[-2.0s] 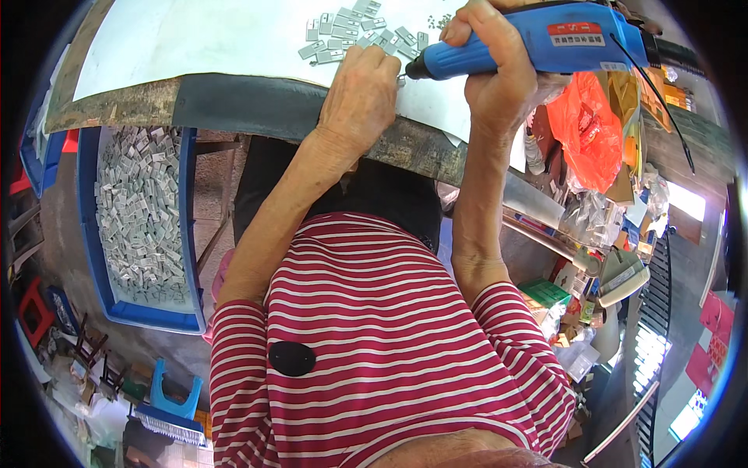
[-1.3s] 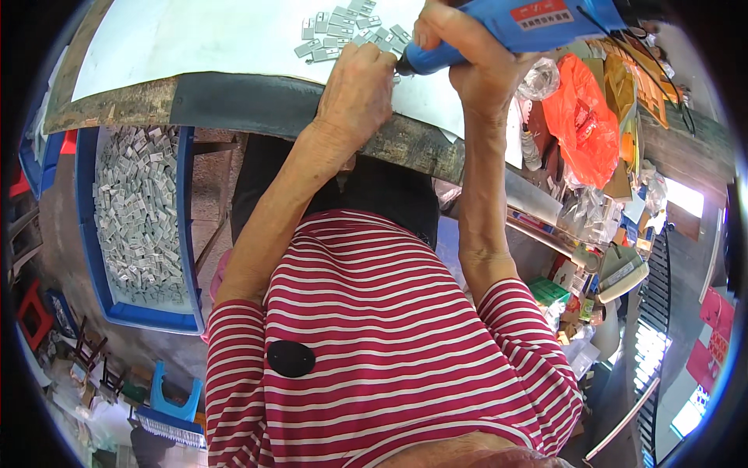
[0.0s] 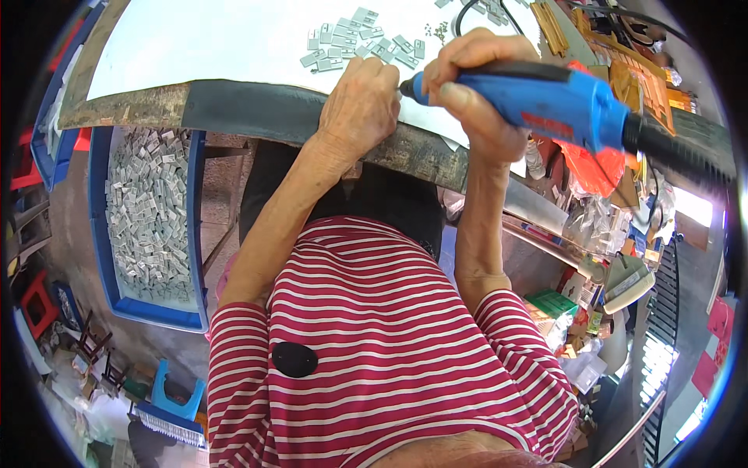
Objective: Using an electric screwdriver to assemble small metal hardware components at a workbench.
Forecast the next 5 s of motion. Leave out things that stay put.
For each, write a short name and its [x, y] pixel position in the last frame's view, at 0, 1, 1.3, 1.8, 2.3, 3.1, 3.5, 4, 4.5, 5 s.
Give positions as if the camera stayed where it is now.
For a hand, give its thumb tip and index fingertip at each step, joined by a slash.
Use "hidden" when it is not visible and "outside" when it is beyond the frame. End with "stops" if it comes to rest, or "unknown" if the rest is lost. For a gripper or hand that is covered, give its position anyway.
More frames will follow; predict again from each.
blue electric screwdriver: [532, 103] [557, 53] [549, 45] [548, 59] [550, 68] [571, 91] [576, 93] stops
small gray metal plate: hidden [405, 97] [403, 97] [397, 82] [166, 88] hidden hidden hidden hidden hidden
left hand: [392, 95]/[389, 89] [399, 104]/[405, 94] [398, 102]/[401, 93] [394, 89]/[393, 77] [169, 96]/[162, 79] [428, 69]/[430, 51] [446, 62]/[443, 48] [441, 56]/[437, 50] stops
right hand: [444, 91]/[468, 58] [534, 23]/[544, 18] [524, 14]/[533, 11] [530, 29]/[538, 25] [545, 39]/[549, 38] [581, 67]/[577, 61] [587, 71]/[577, 65] stops

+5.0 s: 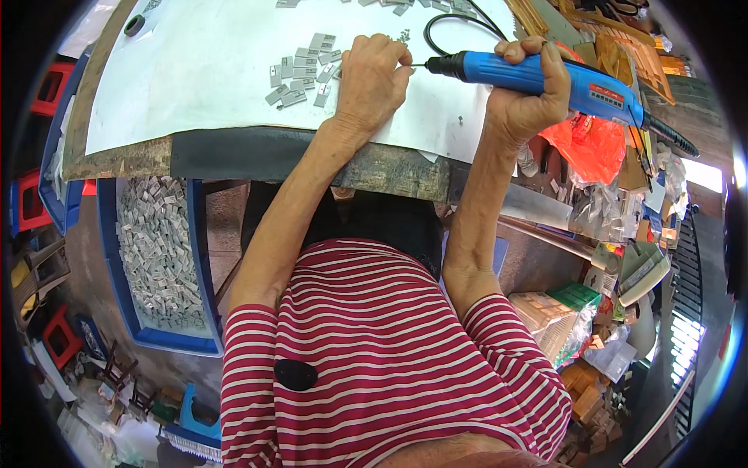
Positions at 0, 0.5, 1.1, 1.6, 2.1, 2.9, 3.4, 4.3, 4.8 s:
blue electric screwdriver: [549, 80] [552, 82] [543, 83] [530, 78] [526, 79] [470, 49] [427, 39] [412, 42] [406, 39]
small gray metal plate: [345, 77] [345, 77] [345, 77] [349, 86] [354, 94] [355, 108] stops
left hand: [406, 69]/[404, 62] [406, 71]/[407, 62] [314, 91]/[324, 80] [348, 80]/[354, 64] [349, 100]/[356, 82] [349, 111]/[346, 104] stops
right hand: [554, 55]/[541, 47] [556, 56]/[542, 47] [539, 53]/[544, 40] [518, 49]/[519, 33] [519, 52]/[519, 37] [420, 24]/[437, 4] [365, 24]/[385, 1] [338, 37]/[370, 11] [329, 57]/[356, 33]

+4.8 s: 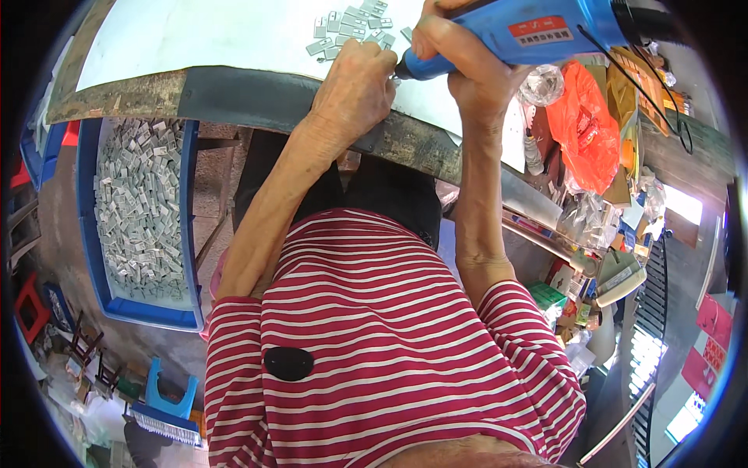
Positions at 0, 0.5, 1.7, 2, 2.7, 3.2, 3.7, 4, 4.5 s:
blue electric screwdriver: [512, 32] [591, 111] [578, 95] [577, 97] [575, 113] [573, 111] [570, 108] [570, 108] [573, 113]
small gray metal plate: [394, 82] [394, 81] [334, 50] [124, 134] hidden hidden hidden hidden hidden
left hand: [387, 83]/[389, 71] [390, 82]/[388, 75] [323, 53]/[326, 37] [127, 146]/[118, 136] [422, 82]/[408, 63] [412, 74]/[402, 68] [409, 77]/[403, 70] [412, 79]/[409, 75] [407, 85]/[415, 72]
right hand: [429, 19]/[465, 8] [586, 119]/[599, 72] [574, 70]/[576, 61] [580, 76]/[588, 66] [588, 104]/[596, 86] [585, 102]/[591, 82] [580, 95]/[582, 74] [577, 93]/[583, 69] [581, 103]/[587, 79]

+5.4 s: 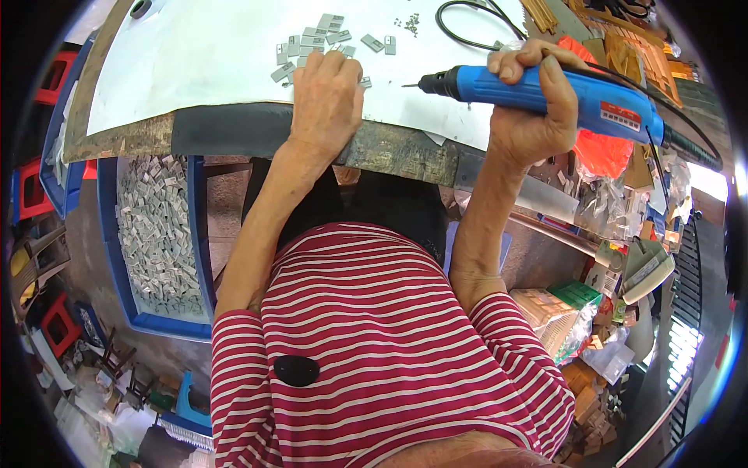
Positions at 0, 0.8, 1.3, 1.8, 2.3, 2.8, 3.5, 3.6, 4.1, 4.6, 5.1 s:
blue electric screwdriver: [552, 94] [467, 21] [443, 14] [418, 9] [417, 16] [440, 24] [544, 51] [542, 44] [527, 32] [538, 58] [523, 63]
small gray metal plate: [365, 83] [364, 90] [366, 89] [367, 89] [367, 89] [367, 91] [367, 90] [367, 90] [366, 89] [166, 129] hidden
left hand: [355, 85]/[357, 78] [358, 90]/[360, 85] [358, 89]/[360, 85] [359, 87]/[362, 81] [359, 91]/[360, 81] [361, 91]/[361, 84] [360, 98]/[363, 92] [361, 99]/[366, 92] [362, 97]/[369, 85] [169, 136]/[162, 125] [223, 129]/[220, 114]
right hand: [549, 70]/[554, 49] outside outside outside [351, 20]/[380, 2] [367, 45]/[383, 1] [515, 18]/[522, 12] [512, 12]/[517, 6] [499, 5]/[507, 0] [521, 28]/[529, 20] [524, 45]/[526, 21]

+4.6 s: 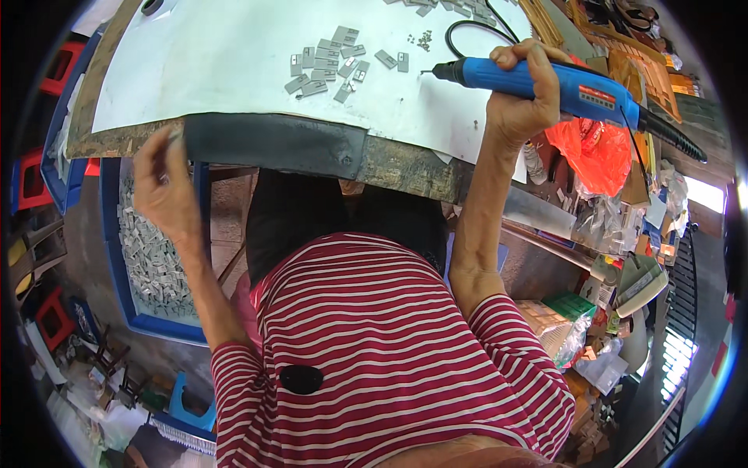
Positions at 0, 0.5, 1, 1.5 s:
blue electric screwdriver: [547, 84] [534, 93] [532, 102] [534, 102]
left hand: [178, 142]/[171, 130] [234, 138]/[232, 123] [385, 100]/[376, 91] [376, 102]/[376, 97]
right hand: [533, 55]/[540, 46] [536, 75]/[540, 52] [541, 87]/[544, 59] [553, 87]/[551, 61]

